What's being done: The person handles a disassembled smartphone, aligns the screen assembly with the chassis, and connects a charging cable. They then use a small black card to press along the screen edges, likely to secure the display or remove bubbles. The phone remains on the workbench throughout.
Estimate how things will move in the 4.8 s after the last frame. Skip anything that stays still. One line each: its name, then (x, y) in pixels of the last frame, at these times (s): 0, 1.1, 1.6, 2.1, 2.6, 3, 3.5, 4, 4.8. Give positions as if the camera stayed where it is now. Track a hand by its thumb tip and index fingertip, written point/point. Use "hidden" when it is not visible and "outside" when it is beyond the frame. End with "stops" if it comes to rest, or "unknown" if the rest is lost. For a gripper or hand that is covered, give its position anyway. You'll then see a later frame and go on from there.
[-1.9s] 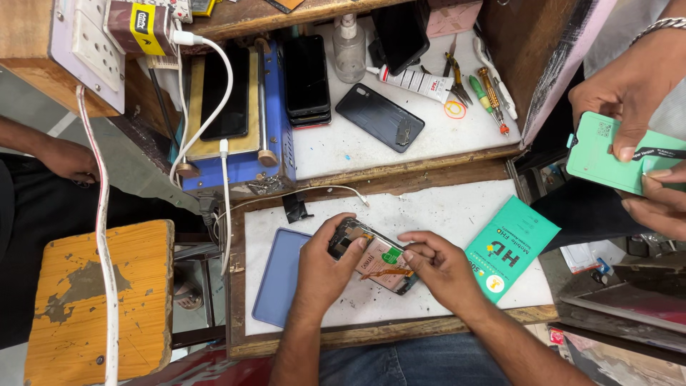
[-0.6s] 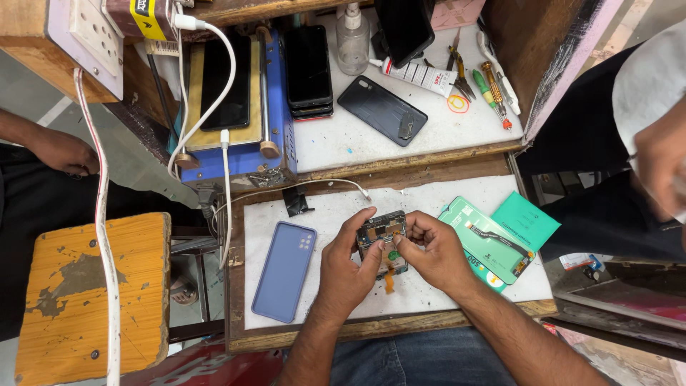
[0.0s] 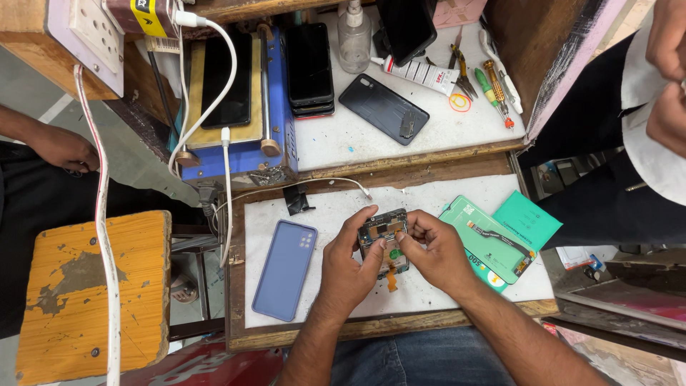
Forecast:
disassembled smartphone chassis: (386, 244) (394, 234) (383, 262) (395, 316) (399, 319) (399, 311) (397, 300) (396, 296) (395, 286)
left hand: (383, 243)/(373, 207) (412, 258)/(409, 239) (380, 279)/(360, 247) (385, 318)/(371, 274) (391, 320)/(379, 285) (389, 313)/(379, 282) (391, 301)/(381, 275) (390, 299)/(379, 273) (395, 301)/(375, 255)
right hand: (398, 236)/(394, 232) (423, 243)/(409, 219) (409, 253)/(397, 238) (433, 284)/(408, 267) (430, 304)/(409, 282) (426, 298)/(408, 276) (417, 289)/(406, 268) (413, 289)/(406, 262) (409, 274)/(406, 244)

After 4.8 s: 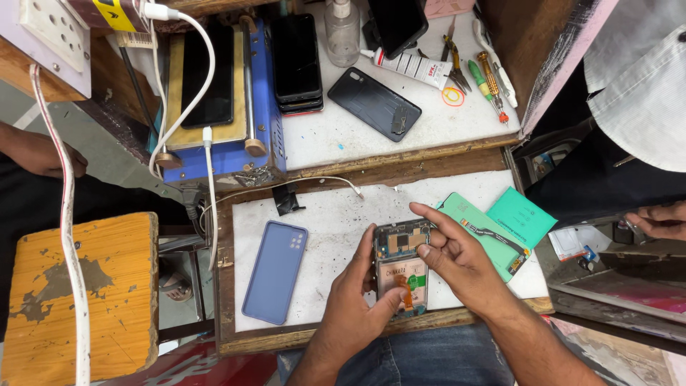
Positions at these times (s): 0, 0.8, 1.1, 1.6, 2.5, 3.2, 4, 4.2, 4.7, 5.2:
disassembled smartphone chassis: (402, 268) (401, 260) (400, 261) (390, 261) (394, 263) (393, 266) (430, 233) (527, 224) (570, 222) (457, 233)
replacement screen with green backing: (485, 235) (485, 235) (485, 235) (485, 235) (485, 235) (485, 235) (485, 235) (485, 235) (488, 230) (394, 246)
left hand: (403, 289)/(370, 225) (398, 275)/(374, 222) (394, 274)/(368, 220) (397, 255)/(366, 210) (393, 265)/(382, 239) (383, 254)/(388, 250) (408, 252)/(413, 238) (428, 237)/(433, 199) (426, 238)/(467, 199) (355, 267)/(357, 212)
right hand: (421, 250)/(413, 208) (417, 249)/(415, 207) (414, 249)/(412, 206) (406, 264)/(404, 210) (412, 260)/(409, 209) (412, 263)/(408, 215) (410, 270)/(426, 200) (518, 246)/(491, 187) (563, 252)/(524, 186) (476, 246)/(431, 218)

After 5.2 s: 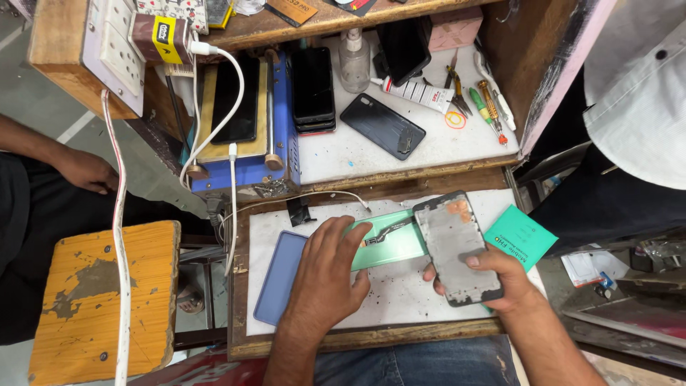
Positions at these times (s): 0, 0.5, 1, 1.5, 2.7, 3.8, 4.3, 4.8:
disassembled smartphone chassis: (457, 249) (450, 254) (458, 256) (450, 203) (441, 221) (434, 228) (435, 226) (440, 228)
replacement screen with green backing: (386, 239) (370, 254) (313, 281) (339, 264) (405, 239) (414, 232) (427, 229) (448, 227)
left hand: (362, 274)/(366, 224) (377, 286)/(334, 208) (363, 279)/(316, 213) (380, 287)/(319, 227) (389, 288)/(354, 232) (394, 280)/(364, 220) (411, 277)/(365, 221) (424, 276)/(385, 218)
right hand: (473, 261)/(434, 235) (466, 259)/(430, 234) (487, 247)/(433, 217) (489, 192)/(433, 164) (461, 240)/(442, 171) (450, 247)/(437, 172) (447, 248)/(442, 169) (440, 258)/(428, 180)

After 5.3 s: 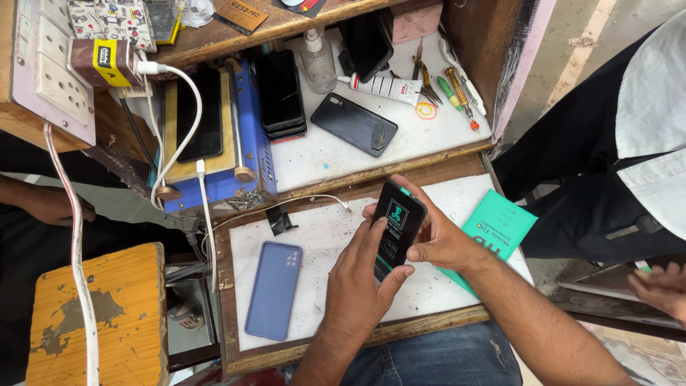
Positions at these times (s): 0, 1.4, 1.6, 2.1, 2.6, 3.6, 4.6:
disassembled smartphone chassis: (412, 231) (403, 216) (404, 218) (409, 216) (392, 222) (368, 239) (368, 245)
replacement screen with green backing: (396, 231) (403, 216) (404, 218) hidden hidden hidden hidden
left hand: (414, 273)/(378, 219) (369, 256)/(366, 244) (383, 258)/(372, 247) (415, 265)/(413, 251) (397, 267)/(379, 245) (368, 238)/(351, 214) (364, 232)/(364, 228)
right hand: (412, 256)/(393, 178) (430, 189)/(414, 183) (433, 192)/(411, 170) (412, 217)/(384, 184) (405, 246)/(373, 206) (374, 245)/(364, 230) (374, 254)/(367, 237)

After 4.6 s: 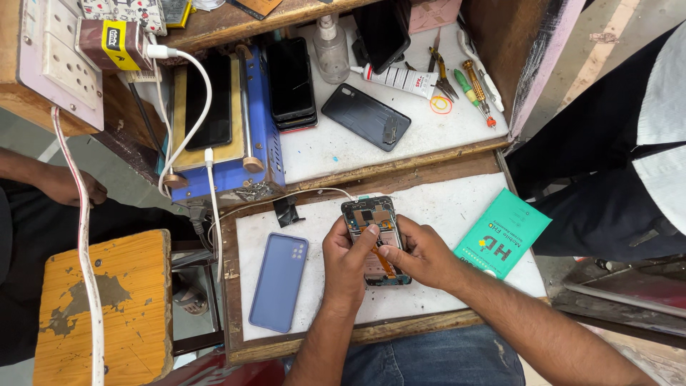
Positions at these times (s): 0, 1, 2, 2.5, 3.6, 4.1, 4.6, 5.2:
disassembled smartphone chassis: (376, 240) (374, 237) (387, 209) (393, 210) (378, 224) stops
left hand: (373, 227)/(373, 222) (373, 224)/(373, 218) (405, 237)/(370, 202) (399, 237)/(379, 197) (353, 216)/(388, 211) (399, 247)/(371, 186) (401, 249)/(367, 191) (403, 250)/(367, 190)
right hand: (382, 249)/(376, 232) (375, 239)/(365, 219) (408, 212)/(386, 196) (397, 229)/(389, 197) (402, 217)/(393, 205) (401, 220)/(390, 198) (402, 218)/(393, 200) (405, 217)/(395, 201)

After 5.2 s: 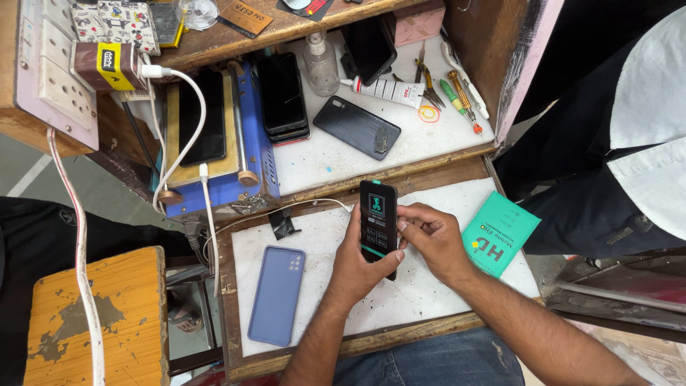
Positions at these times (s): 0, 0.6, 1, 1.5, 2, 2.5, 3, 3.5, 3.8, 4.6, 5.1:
green HD screen protector packet: (496, 237) (496, 237) (496, 237) (496, 237) (496, 237) (496, 237) (496, 237) (496, 237) (496, 237) (496, 237) (476, 247)
left hand: (400, 255)/(362, 198) (403, 254)/(362, 197) (403, 253)/(368, 198) (403, 252)/(369, 199) (402, 252)/(367, 198) (401, 252)/(364, 199) (400, 252)/(361, 199) (399, 252)/(359, 199) (399, 252)/(357, 199) (367, 235)/(360, 211) (360, 229)/(354, 208)
right hand: (400, 223)/(390, 207) (399, 221)/(390, 207) (399, 221)/(390, 206) (397, 218)/(387, 204) (395, 217)/(385, 203) (395, 218)/(384, 204) (394, 218)/(385, 204) (394, 218)/(385, 203) (394, 219)/(384, 205) (398, 208)/(387, 200) (503, 254)/(464, 225)

